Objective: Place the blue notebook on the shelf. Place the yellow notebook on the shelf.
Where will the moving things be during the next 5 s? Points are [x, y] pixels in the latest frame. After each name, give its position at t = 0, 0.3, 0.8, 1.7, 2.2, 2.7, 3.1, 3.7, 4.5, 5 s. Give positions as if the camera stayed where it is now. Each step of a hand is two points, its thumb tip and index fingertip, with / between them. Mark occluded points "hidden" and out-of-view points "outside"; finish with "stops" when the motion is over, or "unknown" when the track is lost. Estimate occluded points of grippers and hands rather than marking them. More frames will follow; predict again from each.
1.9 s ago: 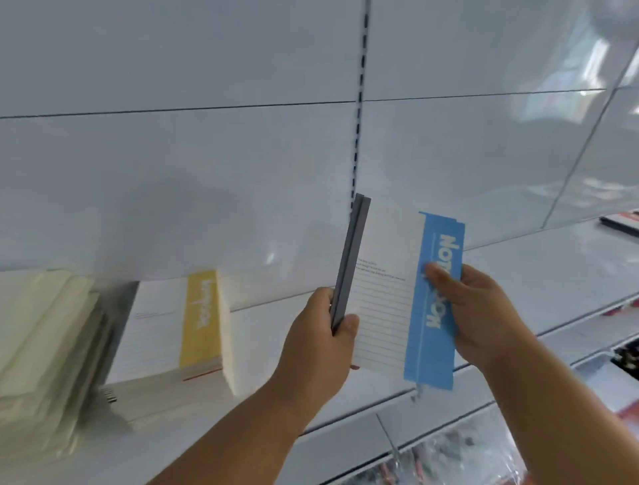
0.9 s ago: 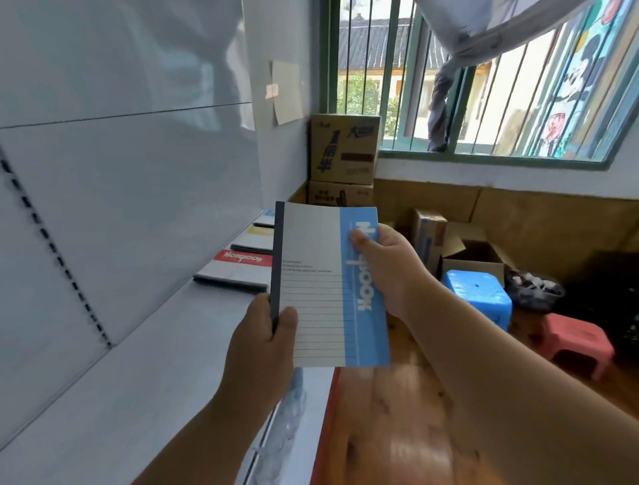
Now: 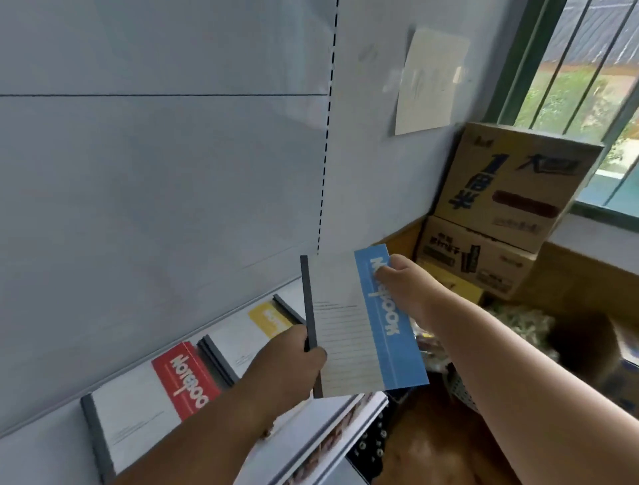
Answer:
blue-striped notebooks: [359, 320] [343, 301] [347, 306] hidden hidden hidden hidden hidden hidden [317, 324]
left hand: [320, 345]/[328, 347] [327, 323]/[314, 320] [329, 318]/[311, 318] unknown
right hand: [375, 270]/[375, 277] [336, 269]/[346, 272] [321, 281]/[332, 268] unknown

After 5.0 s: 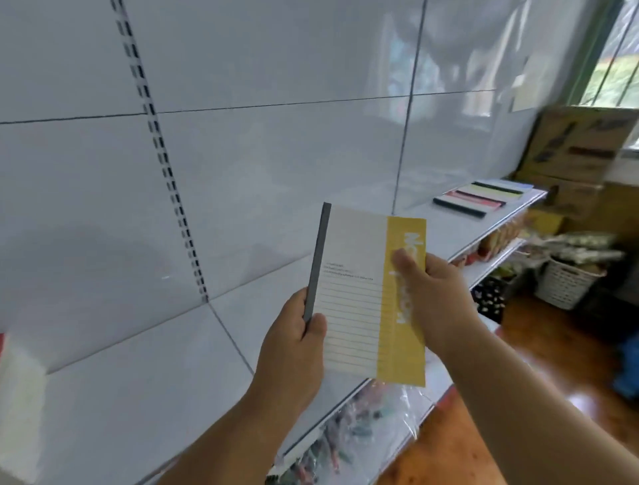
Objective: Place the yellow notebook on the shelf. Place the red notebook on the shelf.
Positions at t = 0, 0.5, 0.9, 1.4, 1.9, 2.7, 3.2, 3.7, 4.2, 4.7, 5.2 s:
yellow-striped notebooks: [367, 293] [539, 215] [590, 184] [522, 179] [492, 186] stops
left hand: [318, 313]/[336, 292] [503, 222]/[512, 214] [559, 191]/[567, 184] [514, 183]/[517, 177] [493, 189]/[488, 190] [501, 196]/[500, 196] [558, 266]/[557, 268] [405, 435]/[378, 451] outside outside outside
right hand: [394, 250]/[384, 271] [565, 188]/[553, 192] [615, 161]/[602, 167] [517, 162]/[521, 172] [477, 178]/[486, 174] [487, 186]/[481, 187] [501, 248]/[489, 245] [279, 363]/[292, 380] outside/[32, 421] [13, 371]/[18, 391] outside/[16, 410]

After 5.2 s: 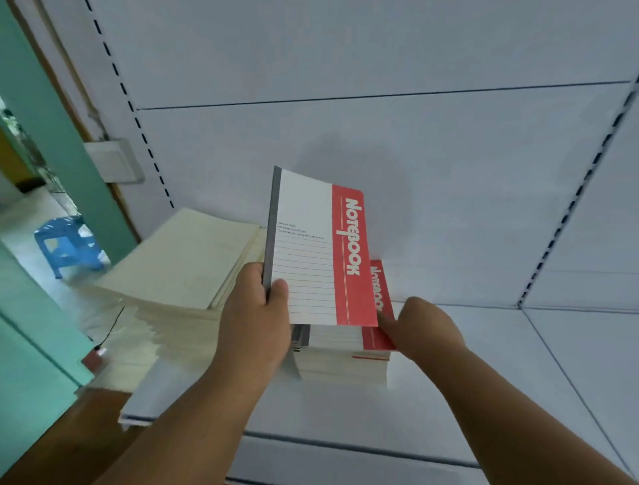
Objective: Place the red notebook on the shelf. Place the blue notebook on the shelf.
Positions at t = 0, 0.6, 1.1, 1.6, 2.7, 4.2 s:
red-striped notebooks: [319, 250] [350, 255] outside outside outside hidden
left hand: [278, 274]/[283, 274] [303, 280]/[308, 286] outside outside outside unknown
right hand: [369, 306]/[398, 330] [422, 290]/[420, 313] outside unknown

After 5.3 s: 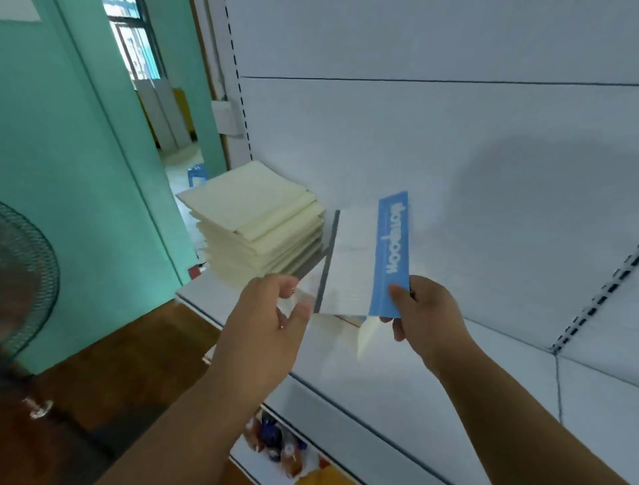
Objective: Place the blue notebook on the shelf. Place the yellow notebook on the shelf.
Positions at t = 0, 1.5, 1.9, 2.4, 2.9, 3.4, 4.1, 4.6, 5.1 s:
blue-striped notebooks: [363, 258] outside hidden hidden hidden hidden hidden hidden hidden
left hand: [310, 294]/[303, 277] [554, 484]/[627, 480] unknown
right hand: [396, 286]/[389, 300] outside unknown

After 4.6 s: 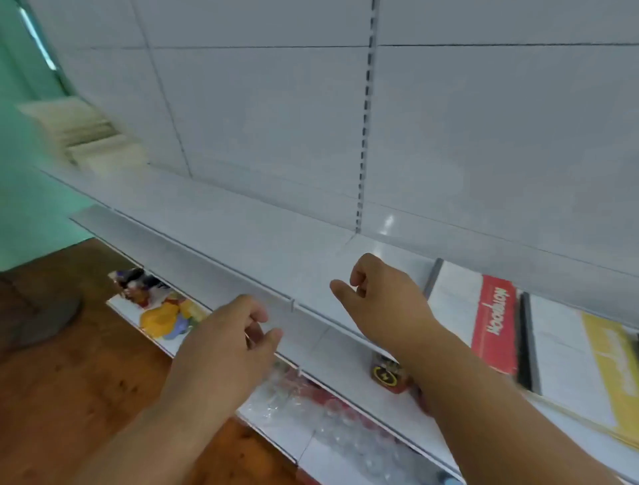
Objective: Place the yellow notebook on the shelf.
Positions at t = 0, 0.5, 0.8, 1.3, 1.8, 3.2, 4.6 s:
yellow-striped notebooks: [103, 146] [103, 146] [103, 146] [103, 146] [103, 139] [74, 143] [517, 349]
left hand: [284, 327]/[269, 325] [72, 207]/[67, 207] outside outside [49, 125]/[52, 121] [81, 141]/[83, 140] [459, 318]/[462, 325]
right hand: [334, 280]/[355, 286] [132, 191]/[143, 202] [49, 158]/[60, 167] [71, 137]/[72, 154] [108, 139]/[102, 142] [87, 132]/[99, 145] [623, 352]/[599, 375]

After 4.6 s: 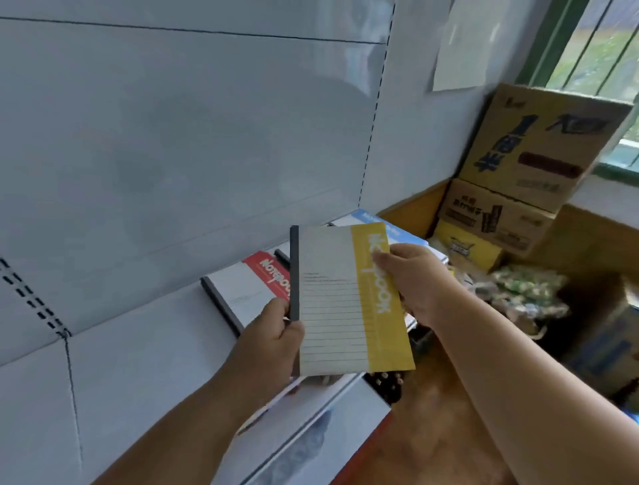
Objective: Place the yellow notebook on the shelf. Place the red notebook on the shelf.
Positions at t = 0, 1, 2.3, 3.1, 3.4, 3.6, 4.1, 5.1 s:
yellow-striped notebooks: [348, 298] [358, 249] hidden hidden hidden hidden hidden hidden
left hand: [300, 316]/[308, 319] [327, 271]/[320, 274] unknown
right hand: [372, 249]/[371, 269] [328, 234]/[337, 225] unknown

